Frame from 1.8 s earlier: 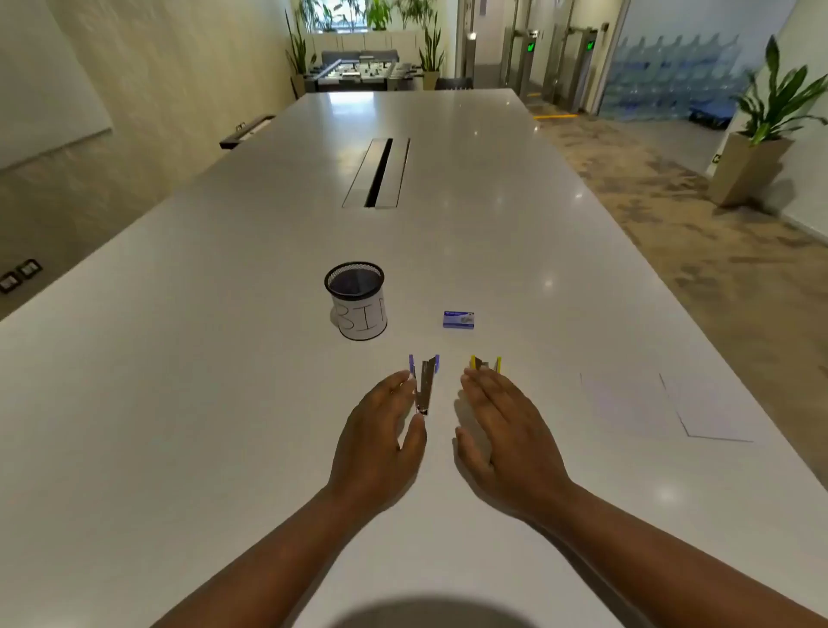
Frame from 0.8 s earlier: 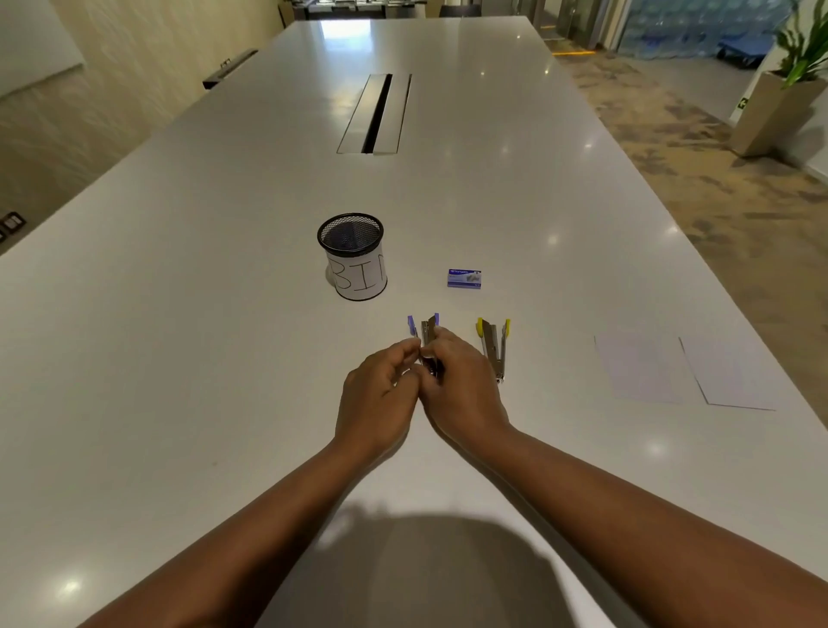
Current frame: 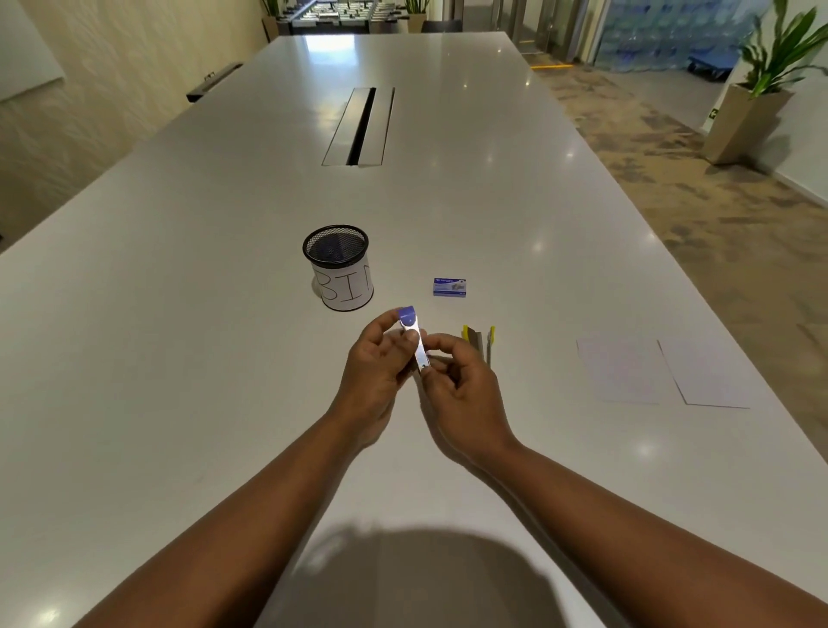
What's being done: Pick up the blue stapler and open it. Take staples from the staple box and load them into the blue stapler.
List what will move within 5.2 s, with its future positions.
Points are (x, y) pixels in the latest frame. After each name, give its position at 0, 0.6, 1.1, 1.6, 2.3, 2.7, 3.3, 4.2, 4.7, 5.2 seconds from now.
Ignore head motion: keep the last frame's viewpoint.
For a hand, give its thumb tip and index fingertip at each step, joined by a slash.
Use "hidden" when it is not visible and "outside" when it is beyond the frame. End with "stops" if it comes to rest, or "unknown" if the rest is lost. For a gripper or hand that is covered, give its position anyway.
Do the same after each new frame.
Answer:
blue stapler: (414, 338) (424, 362) (419, 354) (426, 366) (411, 372) (415, 374) (413, 376) (417, 405) stops
left hand: (415, 336)/(410, 315) (405, 331)/(417, 328) (403, 327)/(421, 352) (392, 336)/(408, 365) (381, 322)/(393, 319) (391, 324)/(401, 324) (396, 337)/(407, 330) (400, 341)/(417, 337) (412, 345)/(419, 341) (413, 336)/(418, 337)
right hand: (425, 367)/(419, 342) (410, 369)/(411, 346) (413, 356)/(415, 378) (430, 351)/(434, 379) (424, 388)/(424, 388) (431, 399)/(433, 417) (418, 407)/(428, 420) (405, 391)/(409, 349) (413, 389)/(412, 369) (408, 372)/(408, 351)

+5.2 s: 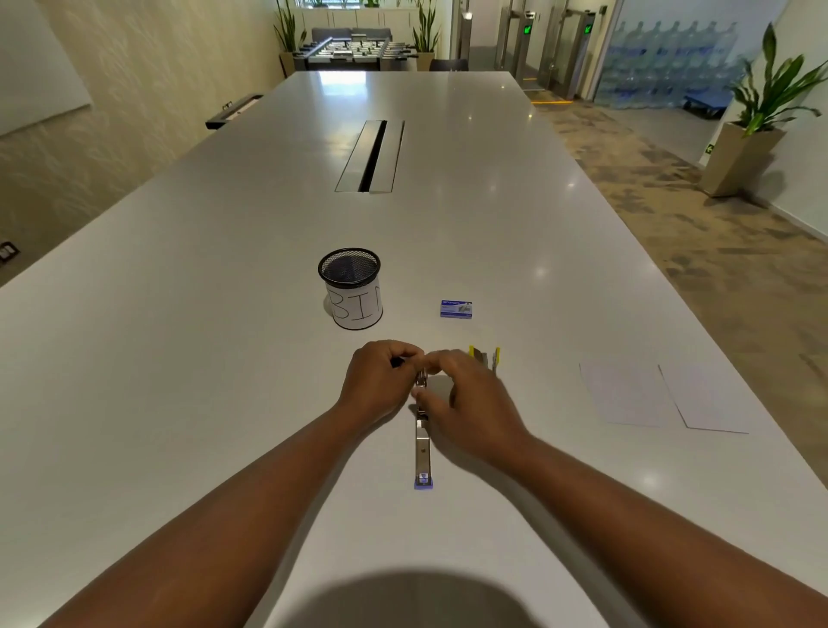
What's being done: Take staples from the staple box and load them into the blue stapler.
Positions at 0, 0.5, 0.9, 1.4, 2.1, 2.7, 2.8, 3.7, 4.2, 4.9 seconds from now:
left hand: (422, 355)/(426, 357) (426, 317)/(428, 303) (462, 313)/(456, 287) (457, 314)/(455, 301) stops
right hand: (417, 390)/(417, 369) (487, 313)/(482, 305) (466, 318)/(470, 295) (465, 318)/(465, 311) (479, 309)/(471, 310) (464, 310)/(470, 312) (463, 311)/(469, 312) (457, 337)/(454, 327) (477, 305)/(475, 306) (469, 307)/(469, 306)

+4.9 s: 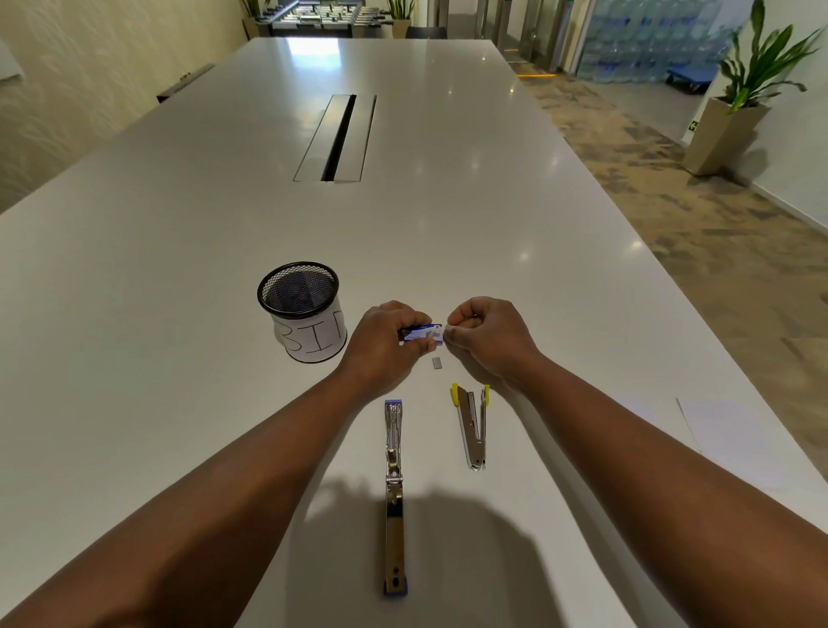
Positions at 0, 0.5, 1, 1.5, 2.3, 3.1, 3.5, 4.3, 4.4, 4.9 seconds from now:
strip of staples: (436, 363) (436, 363) (432, 356) (404, 383) hidden hidden hidden hidden hidden hidden
left hand: (435, 340)/(430, 320) (432, 338)/(418, 295) (411, 337)/(413, 324) (405, 383)/(411, 374) (383, 411)/(392, 410) (392, 426)/(401, 428) (388, 427)/(396, 430) (386, 427)/(392, 434) (387, 423)/(389, 433) (379, 410)/(382, 429)
right hand: (451, 330)/(450, 329) (448, 353)/(440, 350) (444, 359)/(432, 356) (402, 387)/(397, 385) (402, 463)/(392, 476) (402, 460)/(395, 476) (403, 458)/(394, 476) (405, 460)/(395, 475) stops

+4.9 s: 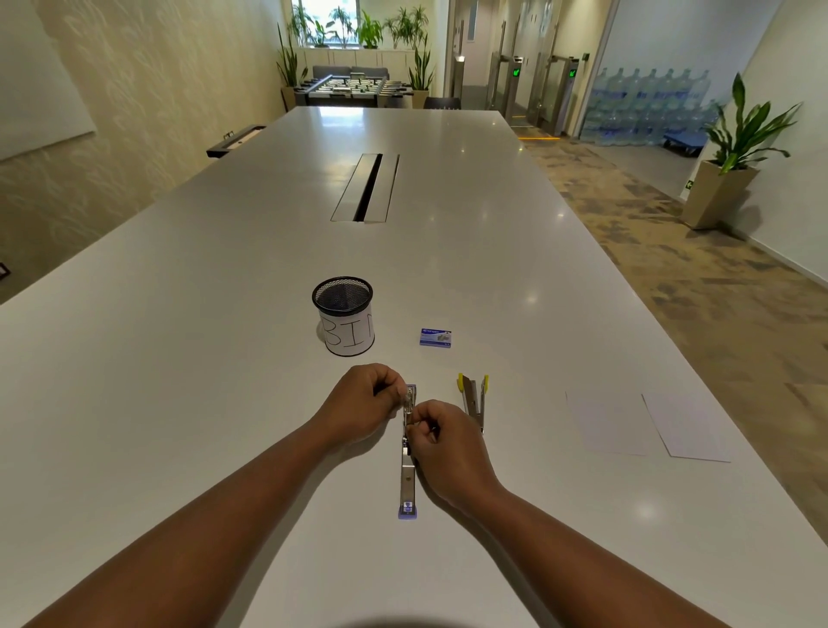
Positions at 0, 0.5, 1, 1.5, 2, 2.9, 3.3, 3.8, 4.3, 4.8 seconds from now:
blue stapler: (408, 449) (407, 450) (408, 450) (408, 450) (407, 451) (408, 450) (405, 438) (411, 454) (410, 452) (422, 438)
left hand: (401, 387)/(402, 401) (405, 396)/(413, 403) (405, 395)/(412, 401) (405, 395)/(414, 400) (405, 408)/(414, 410) (395, 397)/(398, 397) (396, 393)/(398, 395) (392, 401)/(396, 401) (393, 400)/(396, 401) (407, 389)/(407, 390)
right hand: (424, 426)/(412, 436) (424, 426)/(414, 438) (423, 426)/(415, 438) (424, 426)/(412, 437) (422, 426)/(411, 435) (418, 430)/(406, 423) (403, 424)/(400, 416) (399, 404)/(403, 416) (393, 413)/(403, 424) (416, 434)/(424, 407)

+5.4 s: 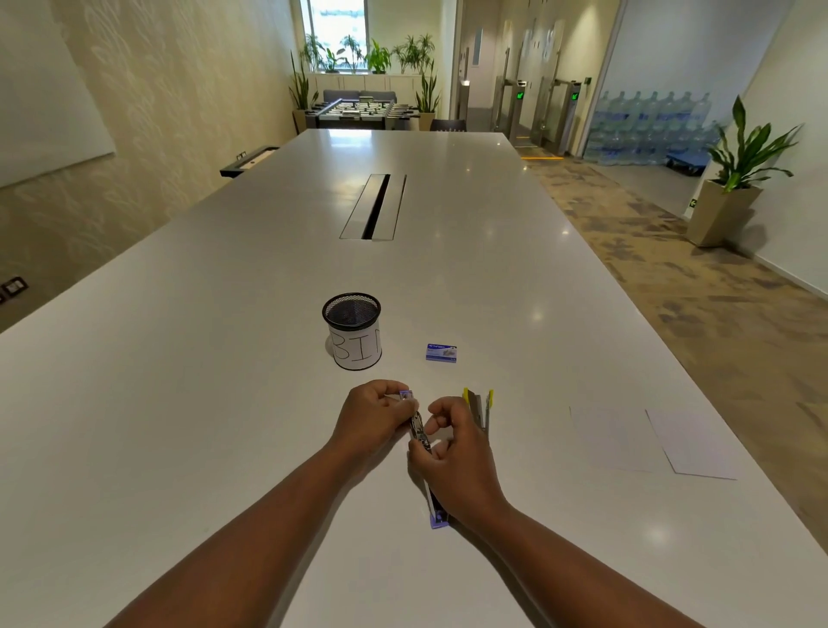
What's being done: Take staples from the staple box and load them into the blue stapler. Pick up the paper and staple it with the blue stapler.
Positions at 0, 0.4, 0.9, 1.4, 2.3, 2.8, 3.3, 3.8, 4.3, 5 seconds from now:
blue stapler: (424, 448) (418, 429) (423, 406) (410, 419) (406, 429) (415, 425) (562, 415) (661, 427) (650, 423) (583, 385)
pale square paper: (609, 439) (609, 439) (609, 439) (609, 439) (609, 439) (609, 439) (609, 439) (609, 439) (609, 420) (519, 376)
left hand: (414, 404)/(414, 395) (402, 401)/(406, 396) (411, 395)/(416, 396) (400, 379)/(409, 406) (393, 387)/(394, 415) (389, 389)/(396, 410) (485, 452)/(481, 468) (598, 432)/(579, 389) (597, 433)/(591, 414) (488, 370)/(481, 351)
right hand: (416, 442)/(427, 417) (449, 419)/(436, 421) (415, 416)/(401, 403) (390, 425)/(399, 425) (391, 432)/(408, 446) (406, 434)/(411, 435) (554, 433)/(564, 431) (642, 435)/(645, 439) (631, 434)/(631, 426) (552, 384)/(556, 372)

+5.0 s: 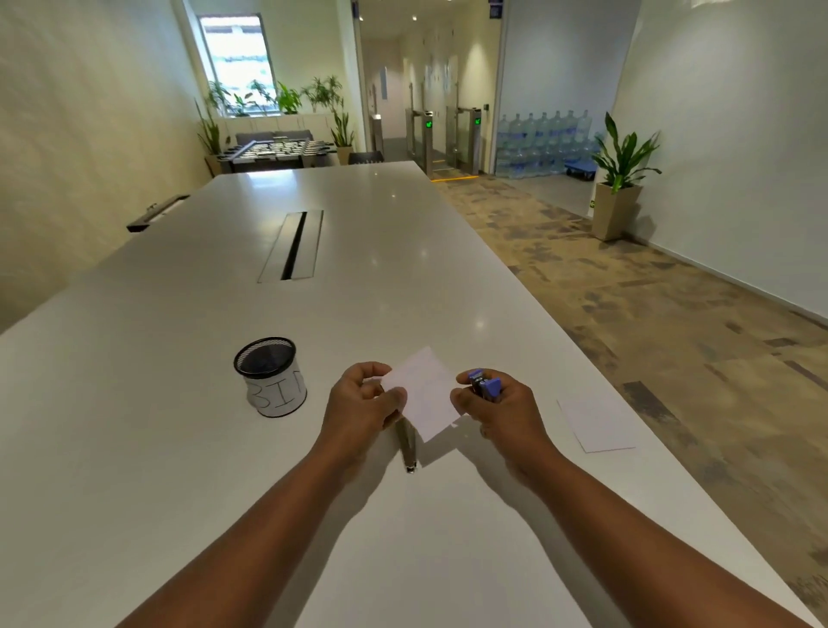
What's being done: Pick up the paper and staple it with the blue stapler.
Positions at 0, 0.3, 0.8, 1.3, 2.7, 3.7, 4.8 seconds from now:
blue stapler: (485, 388) (449, 384) (423, 384) (411, 399) (428, 394) (433, 394) (430, 400)
pale square paper: (424, 392) (391, 393) (368, 410) (364, 412) (380, 421) (383, 421) (378, 431)
left hand: (399, 391)/(391, 374) (403, 426)/(380, 355) (388, 418)/(389, 380) (357, 387)/(361, 375) (368, 395)/(369, 381) (355, 395)/(367, 381) (362, 395)/(372, 398)
right hand: (458, 393)/(461, 381) (422, 395)/(426, 389) (391, 384)/(399, 393) (380, 411)/(389, 412) (393, 394)/(398, 404) (396, 391)/(396, 397) (394, 399)/(397, 411)

